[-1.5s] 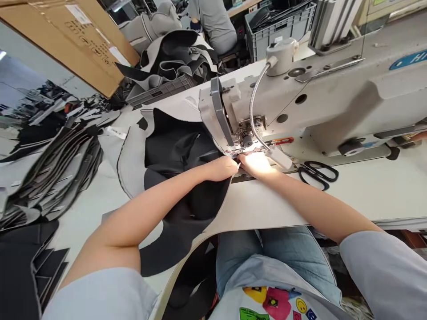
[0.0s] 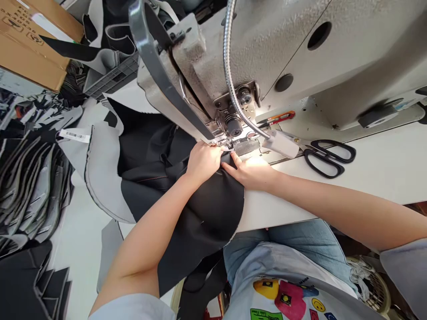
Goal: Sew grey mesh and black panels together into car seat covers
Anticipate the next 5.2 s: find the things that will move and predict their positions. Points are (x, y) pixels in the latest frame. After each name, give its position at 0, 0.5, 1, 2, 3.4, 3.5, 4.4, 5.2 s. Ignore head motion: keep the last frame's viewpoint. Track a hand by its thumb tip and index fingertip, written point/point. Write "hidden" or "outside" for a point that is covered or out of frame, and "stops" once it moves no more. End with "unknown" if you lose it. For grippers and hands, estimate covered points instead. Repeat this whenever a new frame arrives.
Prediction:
grey mesh and black car seat cover: (167, 187) (167, 188) (167, 189) (158, 195) (99, 258) (93, 263) (126, 243) (129, 237)
left hand: (221, 150)/(221, 153) (224, 154)/(227, 153) (229, 154)/(228, 158) (148, 176)/(147, 178) unknown
right hand: (239, 173)/(226, 165) (240, 171)/(228, 162) (236, 174)/(228, 164) (235, 177)/(220, 175) unknown

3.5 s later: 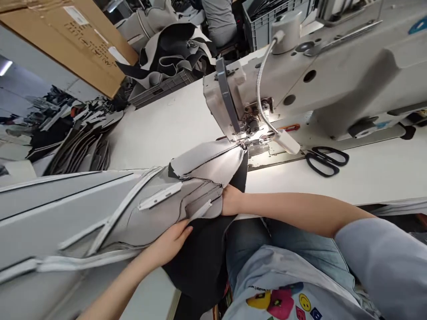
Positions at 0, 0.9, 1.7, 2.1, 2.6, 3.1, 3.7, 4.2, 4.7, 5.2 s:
grey mesh and black car seat cover: (133, 218) (160, 206) (164, 200) (168, 195) (168, 199) (169, 200) (172, 196) (166, 197) (156, 207) (158, 211)
left hand: (199, 229)/(197, 235) (227, 162)/(231, 156) (231, 165)/(241, 152) (233, 164)/(243, 154) (233, 166)/(243, 152) (233, 170)/(242, 153) (241, 164)/(246, 152) (241, 161)/(246, 151) (233, 224)/(239, 188) (228, 191)/(230, 175)
right hand: (214, 205)/(211, 194) (233, 200)/(232, 189) (236, 188)/(228, 180) (237, 191)/(230, 183) (233, 194)/(226, 187) (235, 194)/(228, 186) (240, 187)/(234, 182) (238, 232)/(234, 222) unknown

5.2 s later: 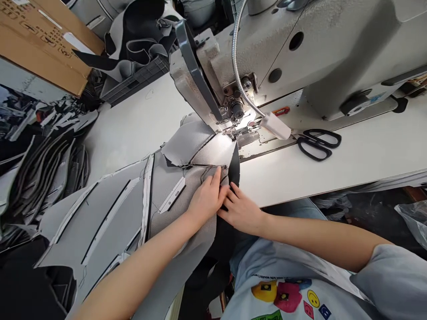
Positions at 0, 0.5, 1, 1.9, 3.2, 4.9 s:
grey mesh and black car seat cover: (143, 218) (149, 209) (155, 204) (154, 197) (150, 203) (157, 184)
left hand: (220, 187)/(221, 169) (224, 184)/(230, 173) (230, 183)/(237, 174) (230, 154)/(234, 150) (232, 154)/(235, 148) (226, 167)/(229, 150)
right hand: (224, 213)/(217, 208) (234, 214)/(226, 199) (237, 206)/(233, 202) (240, 171)/(232, 169) (244, 147)/(236, 141) (230, 191)/(233, 188)

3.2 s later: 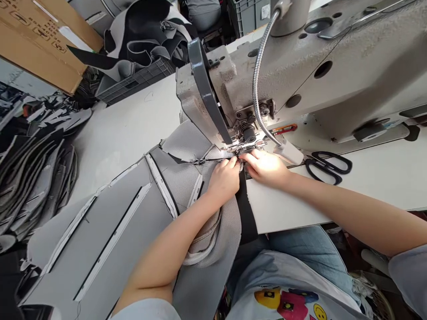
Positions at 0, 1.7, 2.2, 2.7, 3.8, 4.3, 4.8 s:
grey mesh and black car seat cover: (143, 227) (153, 206) (173, 188) (192, 171) (147, 216) (147, 222) (149, 220)
left hand: (236, 171)/(239, 164) (230, 186)/(233, 168) unknown
right hand: (250, 164)/(241, 156) (233, 212)/(235, 207) unknown

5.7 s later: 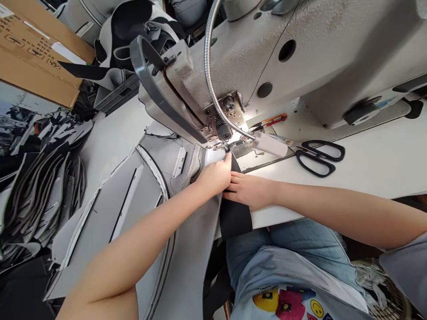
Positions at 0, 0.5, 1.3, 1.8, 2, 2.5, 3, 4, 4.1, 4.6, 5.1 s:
grey mesh and black car seat cover: (143, 218) (143, 218) (143, 220) (140, 224) (141, 225) (146, 221) (149, 220) (155, 215) (154, 215) (146, 202) (145, 198)
left hand: (223, 171)/(228, 152) (221, 181)/(228, 159) (227, 194)/(229, 169) (228, 184)/(228, 158) (226, 193)/(228, 166) (227, 198)/(228, 169) (232, 192)/(228, 162) (245, 248)/(246, 209) (237, 251)/(235, 218) (223, 216)/(231, 192) (225, 202)/(237, 184)
right hand: (239, 204)/(222, 196) (216, 219)/(218, 218) (224, 247)/(219, 241) (223, 248)/(223, 244) (224, 248)/(224, 243) (235, 246)/(230, 239) (241, 242)/(235, 231) (250, 232)/(242, 229) (248, 233)/(237, 229) (244, 231)/(232, 227) (246, 223)/(240, 222)

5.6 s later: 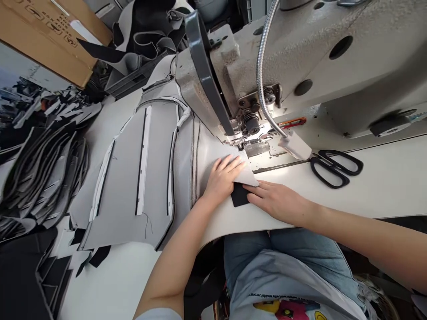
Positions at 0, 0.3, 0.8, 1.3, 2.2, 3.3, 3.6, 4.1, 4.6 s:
grey mesh and black car seat cover: (153, 164) (156, 154) (153, 151) (151, 134) (140, 149) (141, 174) (143, 170) (147, 188) (148, 199)
left hand: (227, 179)/(244, 163) (228, 168)/(242, 163) (232, 162)/(241, 165) (230, 145)/(234, 146) (225, 147)/(234, 145) (217, 212)/(228, 196) (229, 159)/(235, 146) (232, 154)/(235, 143) (229, 154)/(232, 143)
right hand: (255, 198)/(252, 200) (252, 191)/(246, 187) (254, 193)/(245, 185) (254, 192)/(244, 184) (251, 193)/(236, 187) (239, 214)/(224, 188) (233, 227)/(225, 191) (246, 192)/(235, 184) (252, 189)/(241, 181)

